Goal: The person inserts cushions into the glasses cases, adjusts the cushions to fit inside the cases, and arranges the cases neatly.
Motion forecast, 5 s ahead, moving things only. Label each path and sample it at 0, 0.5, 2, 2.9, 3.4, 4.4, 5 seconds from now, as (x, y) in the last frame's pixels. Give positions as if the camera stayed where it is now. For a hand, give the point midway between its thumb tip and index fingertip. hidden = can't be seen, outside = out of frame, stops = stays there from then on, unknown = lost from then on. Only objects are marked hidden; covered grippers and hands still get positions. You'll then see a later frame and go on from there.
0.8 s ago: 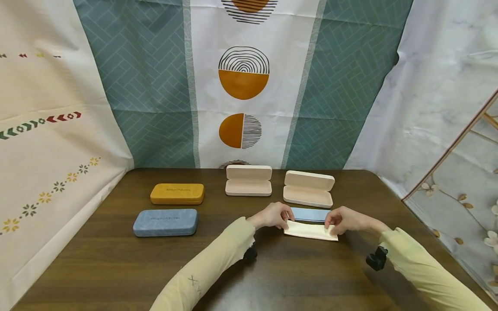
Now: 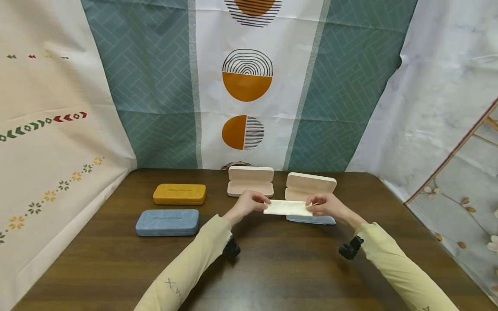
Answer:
pale yellow folded cloth: (288, 208) (271, 197) (250, 188) (250, 188) stops
left hand: (267, 206) (250, 192) (230, 187) (231, 188) (231, 185) (233, 169) (230, 171)
right hand: (305, 208) (287, 195) (266, 187) (266, 187) (268, 184) (267, 170) (264, 172)

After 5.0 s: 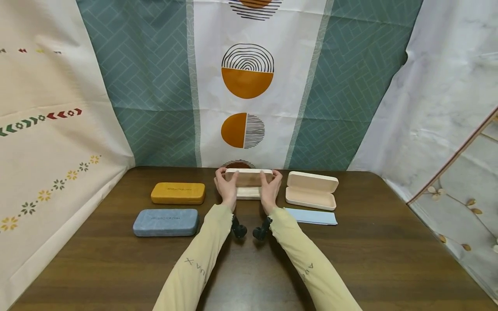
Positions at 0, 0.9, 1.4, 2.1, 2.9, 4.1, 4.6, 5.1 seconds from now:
left hand: (230, 170) (230, 174) (229, 175) (229, 175) (228, 179) (227, 182) stops
right hand: (265, 171) (266, 175) (265, 175) (264, 176) (263, 181) (264, 184) stops

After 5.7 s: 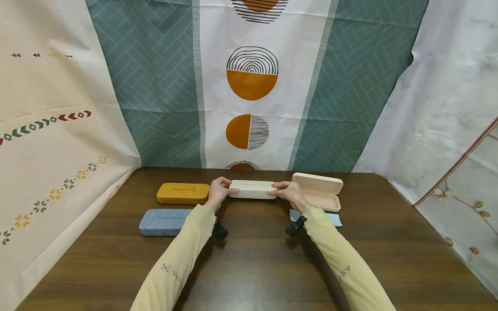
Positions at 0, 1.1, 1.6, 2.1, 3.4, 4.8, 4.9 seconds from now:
light blue folded cloth: (333, 219) (333, 219) (333, 219) (333, 219) (312, 219) (316, 209) (316, 208)
left hand: (232, 187) (231, 192) (231, 193) (249, 179) (292, 214) (295, 202) (295, 201)
right hand: (268, 190) (268, 194) (268, 194) (288, 190) (333, 219) (336, 211) (335, 209)

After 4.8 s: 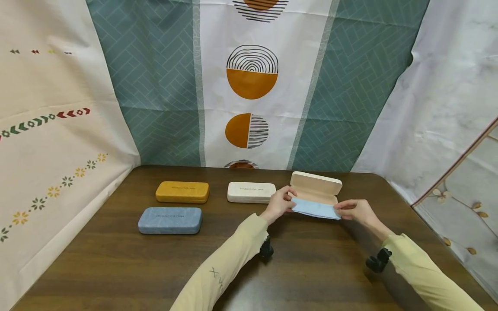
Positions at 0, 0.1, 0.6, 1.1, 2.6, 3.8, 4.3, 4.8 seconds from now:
light blue folded cloth: (315, 208) (315, 208) (314, 199) (313, 196) (313, 199) (313, 203) stops
left hand: (294, 201) (294, 201) (292, 194) (292, 193) (291, 193) (291, 187) (293, 178) (294, 180)
right hand: (335, 210) (334, 209) (331, 200) (332, 199) (330, 200) (339, 184) (335, 178) (332, 180)

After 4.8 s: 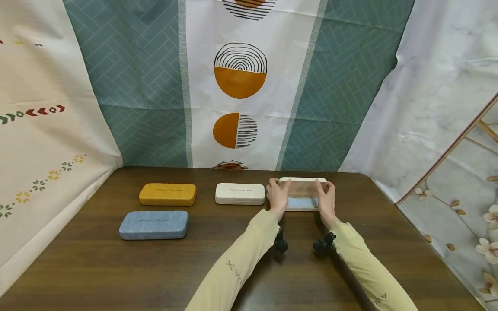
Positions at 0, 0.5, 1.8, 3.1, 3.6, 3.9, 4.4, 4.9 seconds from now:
left hand: (283, 180) (281, 181) (283, 185) (286, 191) (286, 192) stops
right hand: (320, 180) (318, 181) (322, 186) (321, 193) (321, 195) stops

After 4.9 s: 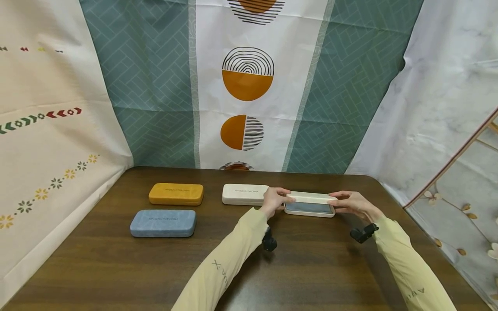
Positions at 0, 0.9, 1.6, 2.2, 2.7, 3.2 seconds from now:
white glasses case: (310, 204) (310, 205) (307, 214) (284, 218) (263, 221) (249, 225)
left hand: (291, 197) (290, 203) (285, 216) (260, 221) (238, 224) (224, 226)
right hand: (329, 200) (328, 206) (326, 216) (304, 221) (284, 225) (270, 228)

